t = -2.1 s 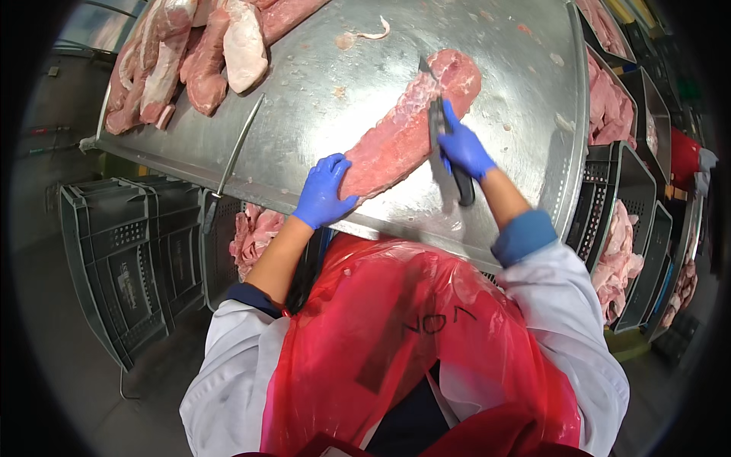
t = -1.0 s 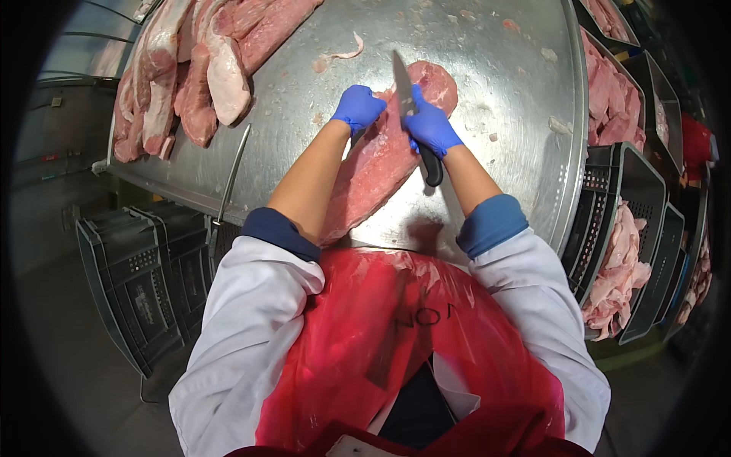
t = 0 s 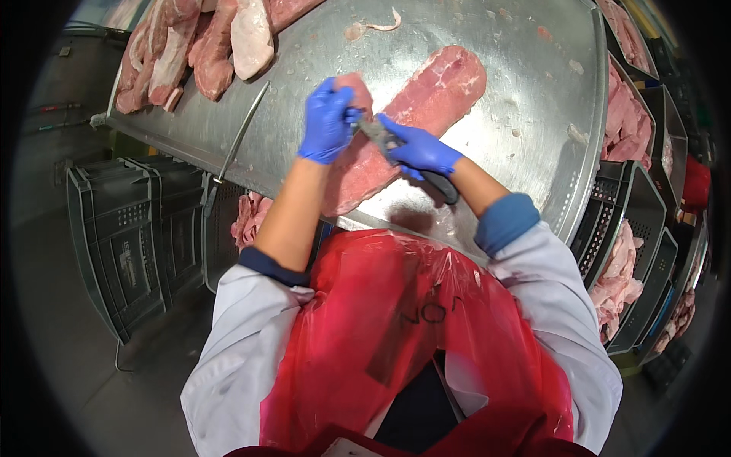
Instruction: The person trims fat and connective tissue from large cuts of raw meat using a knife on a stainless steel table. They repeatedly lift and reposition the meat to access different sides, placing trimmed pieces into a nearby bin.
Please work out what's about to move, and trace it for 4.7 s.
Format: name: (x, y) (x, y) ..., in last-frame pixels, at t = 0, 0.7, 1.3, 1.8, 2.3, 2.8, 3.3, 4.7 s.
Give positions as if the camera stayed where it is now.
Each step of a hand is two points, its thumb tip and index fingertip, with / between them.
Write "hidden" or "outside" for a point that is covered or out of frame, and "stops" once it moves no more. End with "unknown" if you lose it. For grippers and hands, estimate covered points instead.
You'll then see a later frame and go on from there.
black-handled knife: (391, 145) (417, 63) (522, 153) (420, 83) (434, 96) (460, 143) (530, 200) (480, 220)
large pork loin: (402, 128) (395, 142) (459, 149) (461, 163) (461, 163) (461, 163) (465, 160) (466, 153)
thin meat trimming: hidden hidden hidden hidden hidden hidden (404, 105) (396, 137)
left hand: (350, 86)/(352, 90) (338, 206)/(320, 188) (394, 110)/(409, 83) (331, 143)/(316, 115) (299, 168)/(286, 143) (315, 171)/(304, 156) (427, 113)/(418, 122) (382, 129)/(380, 132)
right hand: (398, 157)/(385, 122) (424, 81)/(417, 45) (511, 167)/(542, 142) (433, 99)/(413, 66) (452, 114)/(430, 83) (472, 151)/(445, 117) (537, 236)/(537, 189) (500, 248)/(486, 214)

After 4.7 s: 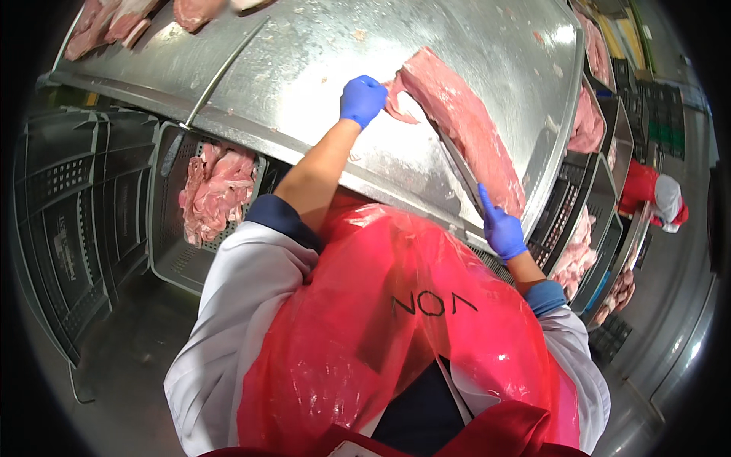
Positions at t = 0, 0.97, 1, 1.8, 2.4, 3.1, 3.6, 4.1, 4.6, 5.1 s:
black-handled knife: (473, 189) (532, 205) (533, 208) (517, 245) (529, 140) (492, 164) (513, 231) (524, 127) (507, 138) (495, 167)
large pork loin: (466, 126) (468, 142) (467, 144) (436, 111) (448, 79) (429, 103) (440, 105) (436, 104) (444, 107) (435, 103)
left hand: (383, 90)/(378, 92) (448, 160)/(474, 143) (453, 159)/(479, 140) (426, 125)/(436, 112) (435, 100)/(456, 68) (416, 128)/(439, 90) (473, 140)/(477, 116) (505, 104)/(493, 100) (520, 101)/(512, 100) (529, 93)/(526, 96)
right hand: (489, 215)/(482, 183) (517, 213)/(541, 206) (517, 216)/(542, 209) (504, 254)/(524, 247) (522, 142)/(543, 138) (487, 167)/(506, 149) (506, 238)/(522, 221) (515, 136)/(534, 123) (505, 149)/(513, 122) (495, 173)/(500, 143)

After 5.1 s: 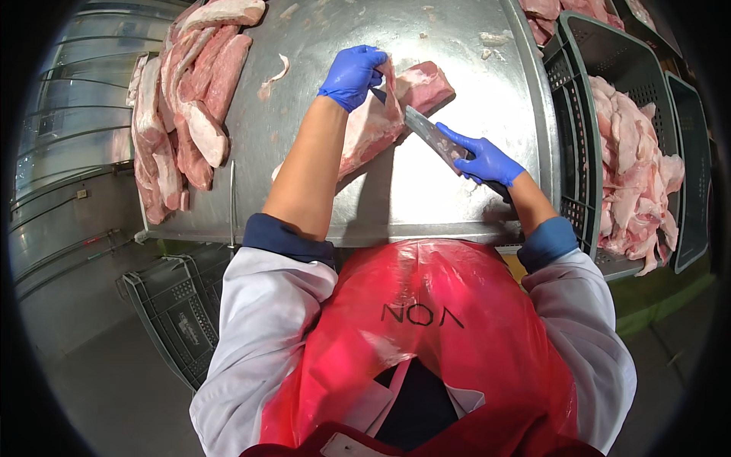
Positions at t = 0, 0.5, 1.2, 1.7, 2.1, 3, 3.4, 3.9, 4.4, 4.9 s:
black-handled knife: (443, 145) (392, 140) (358, 170) (344, 206) (326, 201) (367, 190) (486, 187) (470, 131) (453, 115) (441, 105)
long strip of fat: (388, 82) (376, 81) (319, 113) (267, 165) (234, 199) (214, 106) (644, 29) hidden hidden hidden
left hand: (387, 53)/(388, 59) (366, 30)/(365, 37) (291, 9)/(288, 13) (188, 25)/(180, 36) (122, 109)/(123, 105) (296, 30)/outside unknown
right hand: (448, 152)/(431, 117) (401, 150)/(383, 115) (363, 184)/(355, 149) (346, 217)/(342, 180) (333, 213)/(320, 178) (387, 216)/(376, 178) (483, 215)/(497, 174) (469, 150)/(486, 109) (446, 119)/(462, 87) (435, 120)/(453, 87)

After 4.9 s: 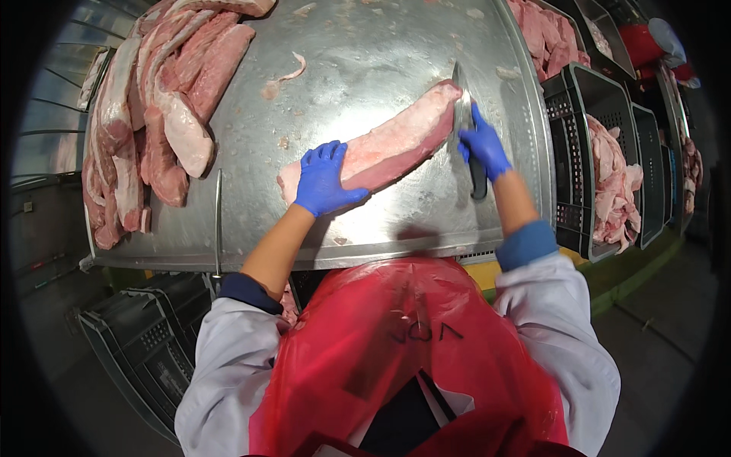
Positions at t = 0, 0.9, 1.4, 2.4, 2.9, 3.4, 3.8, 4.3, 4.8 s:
black-handled knife: (466, 128) (476, 112) (447, 108) (432, 139) (431, 176) (389, 158) (375, 166) (374, 205) (334, 192)
large pork loin: (377, 153) (380, 152) (370, 153) (357, 146) stops
wide strip of fat: hidden hidden (428, 80) (425, 78) (411, 84) (409, 93) (394, 103) (357, 122) (307, 139)
left hand: (363, 192)/(342, 145) (436, 86)/(424, 93) (434, 79)/(421, 86) (434, 61)/(428, 64) (427, 45)/(420, 48) (443, 32)/(436, 45) (435, 19)/(424, 36) (402, 6)/(405, 19) outside
right hand: (463, 141)/(474, 113) (473, 122)/(484, 94) (455, 124)/(443, 92) (441, 153)/(426, 116) (440, 186)/(424, 148) (397, 175)/(389, 138) (384, 183)/(378, 147) (376, 212)/(366, 171) (345, 210)/(335, 174)

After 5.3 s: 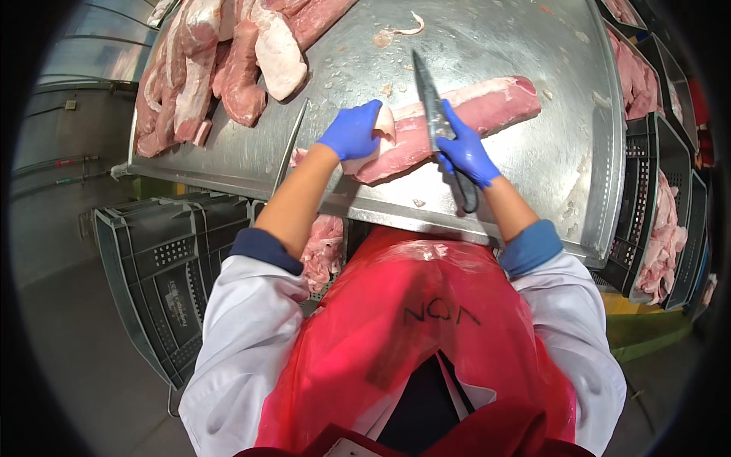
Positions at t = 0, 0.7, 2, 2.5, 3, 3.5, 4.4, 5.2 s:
black-handled knife: (440, 129) (406, 161) (536, 188) (537, 185) (533, 165) (589, 212) (588, 287) (695, 248)
wide strip of fat: (382, 126) (383, 127) (576, 79) (479, 197) (486, 190) (543, 142) hidden hidden
small round piece of lean meat: hidden hidden hidden (535, 149) (544, 149) (620, 164) (621, 168) (612, 166)
left hand: (376, 137)/(379, 100) (397, 102)/(407, 89) (537, 81)/(529, 53) (509, 173)/(507, 159) (515, 173)/(510, 167) (544, 154)/(537, 116) (617, 150)/(619, 134) (590, 177)/(594, 169)
right hand: (440, 142)/(444, 103) (405, 169)/(398, 128) (534, 201)/(534, 177) (548, 215)/(548, 191) (543, 190)/(543, 166) (588, 228)/(592, 206) (584, 299)/(596, 282) (688, 268)/(687, 253)

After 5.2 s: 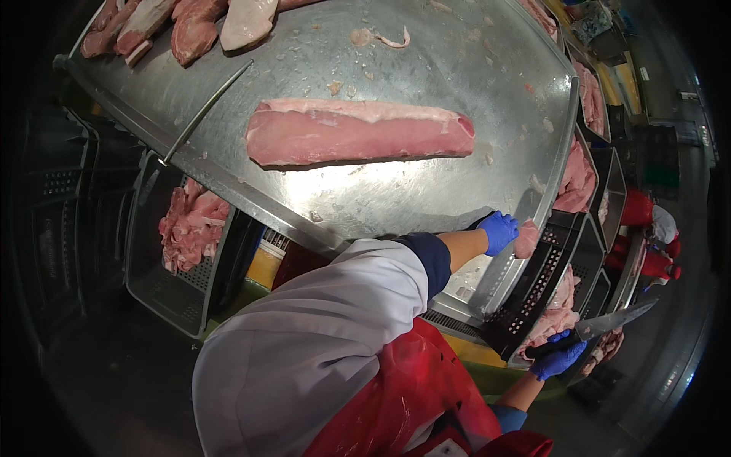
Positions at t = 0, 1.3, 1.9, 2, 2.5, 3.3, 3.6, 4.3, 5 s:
black-handled knife: (592, 328) (468, 169) (452, 179) (454, 188) (450, 234) (482, 203) (468, 171) (452, 175) (433, 190)
large pork loin: (359, 131) (359, 131) (361, 138) (362, 157) (372, 183) (395, 176) (395, 180) (396, 182) (392, 176)
left hand: (498, 240)/(504, 235) (192, 239)/(187, 223) (360, 165)/(375, 121) (358, 185)/(376, 143) (366, 210)/(378, 169) (445, 153)/(432, 144) (453, 152)/(447, 154) (462, 150)/(452, 143) (469, 133)/(460, 134)
right hand: (581, 343)/(582, 330) (464, 180)/(474, 161) (448, 181)/(469, 166) (451, 187)/(470, 174) (453, 239)/(467, 209) (476, 214)/(493, 196) (467, 177)/(484, 161) (447, 188)/(461, 159) (433, 203)/(443, 170)

